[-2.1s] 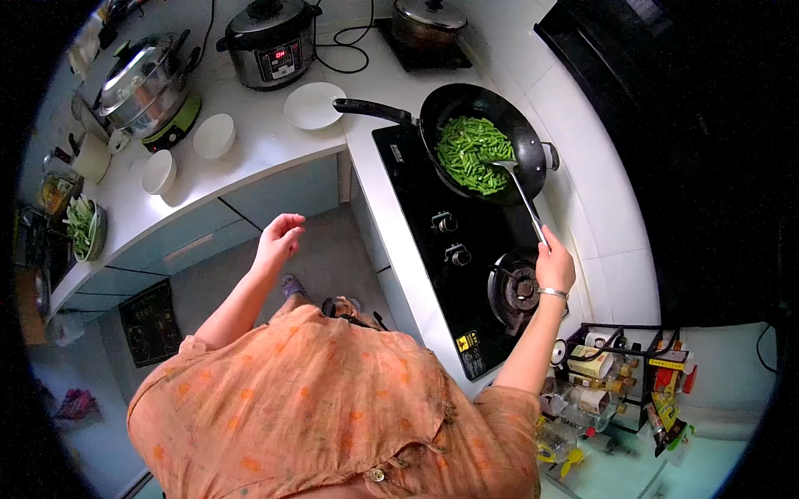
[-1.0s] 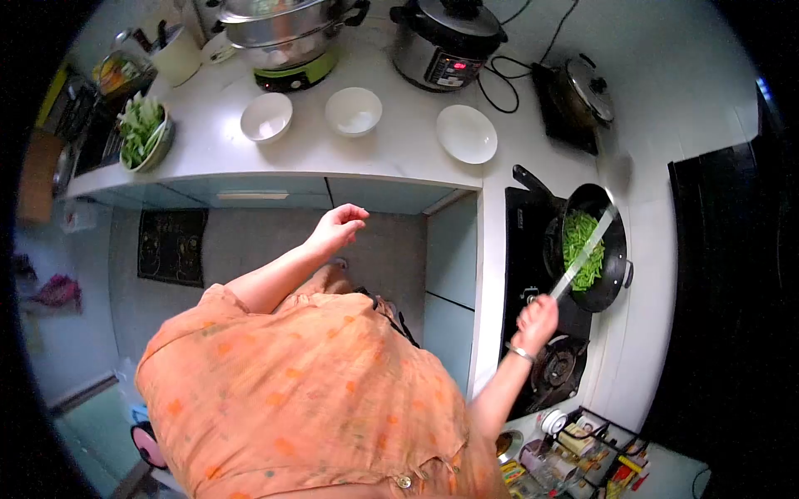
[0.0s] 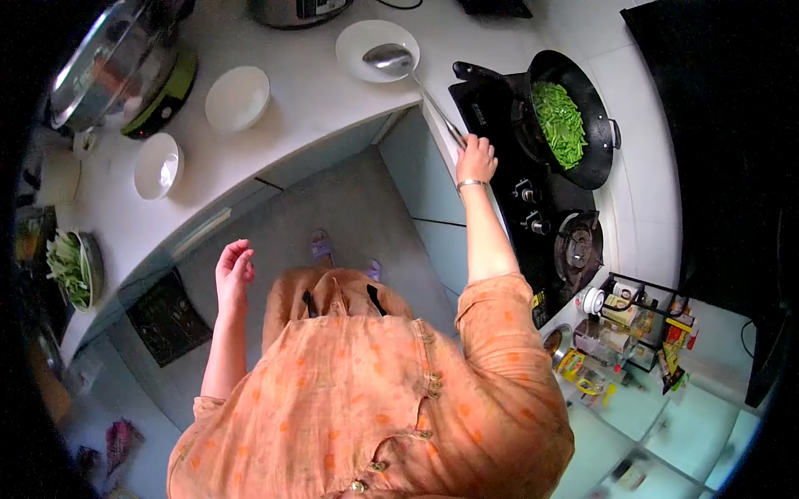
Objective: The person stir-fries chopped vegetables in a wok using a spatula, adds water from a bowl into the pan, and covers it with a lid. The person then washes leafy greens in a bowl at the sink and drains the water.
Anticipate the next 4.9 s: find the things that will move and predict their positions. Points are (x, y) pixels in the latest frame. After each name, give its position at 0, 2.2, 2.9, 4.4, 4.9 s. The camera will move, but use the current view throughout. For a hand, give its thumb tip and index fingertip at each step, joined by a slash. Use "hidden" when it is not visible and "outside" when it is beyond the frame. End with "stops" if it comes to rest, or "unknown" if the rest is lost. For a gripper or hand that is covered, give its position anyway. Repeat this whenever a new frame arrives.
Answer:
right hand: (461, 151)/(468, 139) (533, 200)/(535, 185) stops

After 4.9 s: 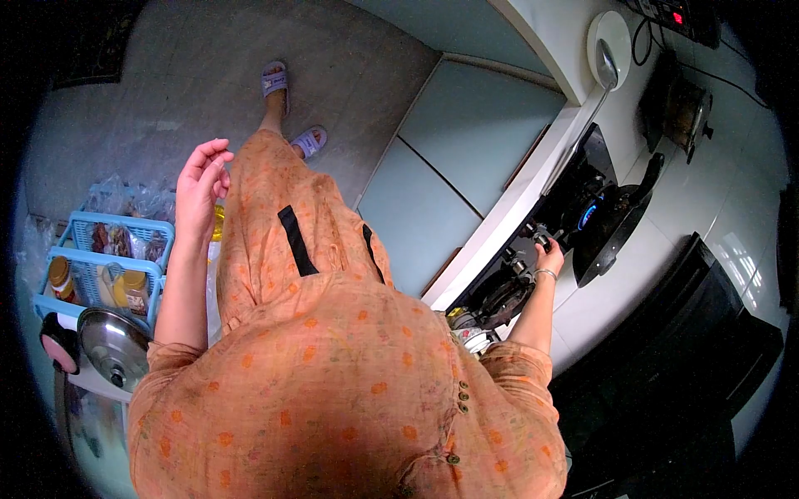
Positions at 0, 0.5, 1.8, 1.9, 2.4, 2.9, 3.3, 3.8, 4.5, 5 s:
steel wok lid with black knob: (115, 351) (115, 351) (115, 351) (115, 351) (115, 351) (115, 351) (132, 363) (206, 448) (639, 308) (625, 245)
left hand: (221, 158)/(225, 142) (222, 157)/(226, 142) (227, 143)/(234, 95) (216, 85)/(226, 45) (484, 129)/(439, 65) (321, 273)/(317, 261) (236, 366)/(254, 360) (278, 329)/(294, 318) (568, 81)/(577, 74) (561, 119)/(570, 97)
right hand: (536, 244)/(548, 238) (536, 246)/(548, 239) (440, 188)/(445, 165) (432, 171)/(436, 146) (381, 225)/(392, 212) (203, 426)/(211, 428) (132, 393)/(134, 401) (227, 496)/(232, 495) (641, 335)/(648, 335) (638, 265)/(644, 265)

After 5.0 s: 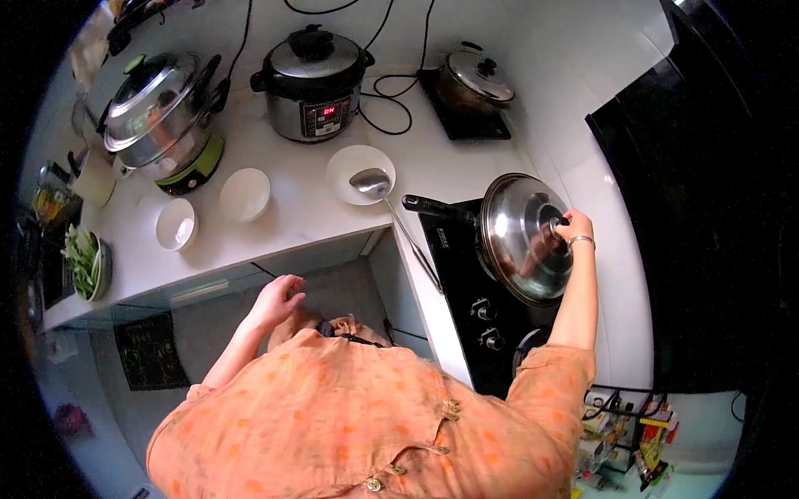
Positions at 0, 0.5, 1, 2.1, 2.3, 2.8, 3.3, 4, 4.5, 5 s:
steel wok lid with black knob: (527, 237) (335, 269) stops
left hand: (301, 297)/(300, 282) (321, 311)/(314, 298) (289, 345)/(280, 340) (112, 400)/(104, 386) (105, 395)/(100, 384) (81, 354)/(84, 358) (53, 323)/(55, 316) unknown
right hand: (560, 228)/(567, 218) (559, 213)/(576, 193) (411, 239)/(427, 264) (109, 432)/(87, 413) (93, 422)/(78, 409) (66, 371)/(58, 364) (56, 332)/(48, 315) unknown

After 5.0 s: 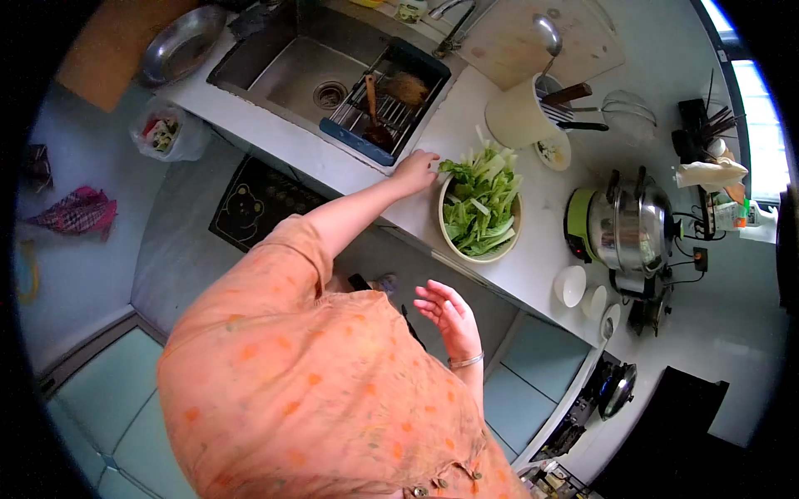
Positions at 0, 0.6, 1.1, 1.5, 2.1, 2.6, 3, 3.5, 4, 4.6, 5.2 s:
cream colander of leafy greens: (481, 206) (481, 206) (481, 206) (481, 206) (481, 206) (481, 206) (485, 208) (476, 207) (487, 212) (498, 216) (552, 201)
left hand: (431, 177)/(435, 162) (449, 201)/(434, 202) (453, 199)/(446, 196) (445, 185)/(440, 172) (457, 194)/(448, 189) (452, 191)/(451, 173) (448, 189)/(444, 180) (442, 201)/(437, 189) (450, 190)/(447, 182) (465, 190)/(463, 180) (570, 183)/(550, 140)
right hand: (446, 300)/(432, 284) (457, 301)/(444, 286) (470, 314)/(460, 299) (471, 319)/(462, 304) (472, 320)/(463, 306) (495, 299)/(490, 290) (531, 218)/(532, 215) (513, 210)/(517, 214) (523, 229)/(528, 234) (532, 236)/(532, 237) (578, 227)/(576, 231)

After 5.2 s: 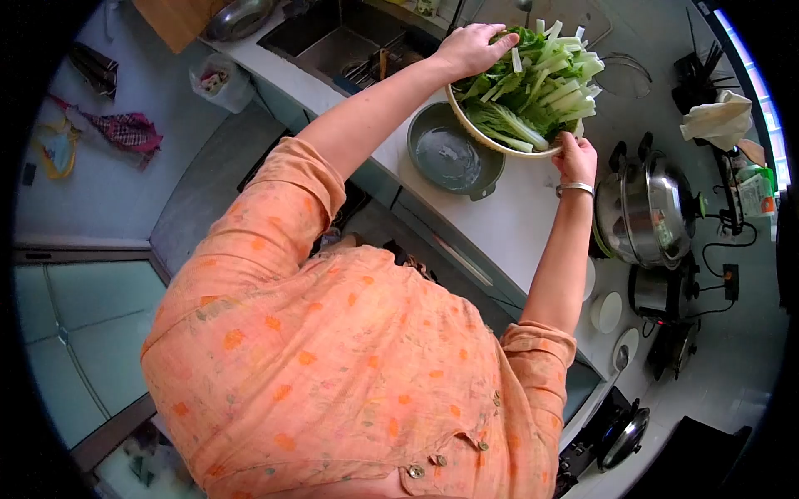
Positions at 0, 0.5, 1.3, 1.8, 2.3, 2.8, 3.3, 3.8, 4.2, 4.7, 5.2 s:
cream colander of leafy greens: (521, 90) (516, 101) (532, 110) (527, 113) (522, 118) (517, 135) (515, 131) (504, 136) (499, 129) (524, 131) (521, 128)
grey-green plastic basin: (454, 151) (454, 151) (327, 2) outside (439, 86) (454, 112) (465, 109) (447, 122) (513, 172) (547, 174) (547, 174)
left hand: (515, 40)/(500, 24) (420, 101)/(407, 107) (305, 28)/(292, 12) outside (423, 81)/(414, 81) (468, 81)/(470, 100) (478, 97)/(480, 87) (476, 100)/(473, 104) (454, 111)/(456, 116) (474, 134)/(469, 140) (496, 252)/(479, 251)
right hand: (562, 132)/(562, 140) (555, 140)/(555, 146) (555, 150)/(554, 154) (549, 150)/(548, 155) (545, 155)/(543, 163) (534, 169)/(534, 178) (537, 172)/(540, 184) (517, 178)/(513, 190) (521, 181)/(527, 186) (464, 295)/(460, 293) (386, 354)/(381, 360)

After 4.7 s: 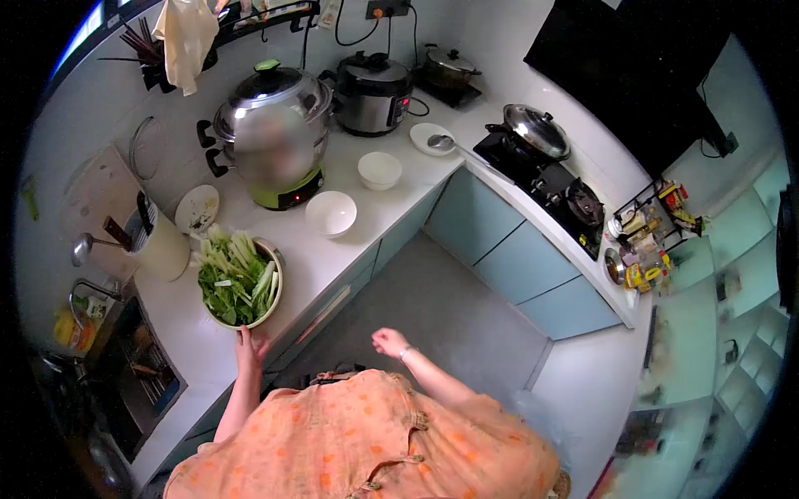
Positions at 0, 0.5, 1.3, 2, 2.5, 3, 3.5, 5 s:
left hand: (244, 330)/(248, 329) (338, 338)/(338, 345) (329, 374)/(351, 379) (373, 449)/(407, 427) (419, 402)/(453, 357) (507, 337)/(528, 301) (535, 269)/(540, 259) (572, 212)/(574, 224)
right hand: (374, 339)/(372, 340) (425, 389)/(431, 391) (305, 399)/(305, 372) (410, 387)/(385, 353) (449, 364)/(412, 335) (485, 351)/(492, 319) (555, 297)/(555, 271) (571, 209)/(575, 201)

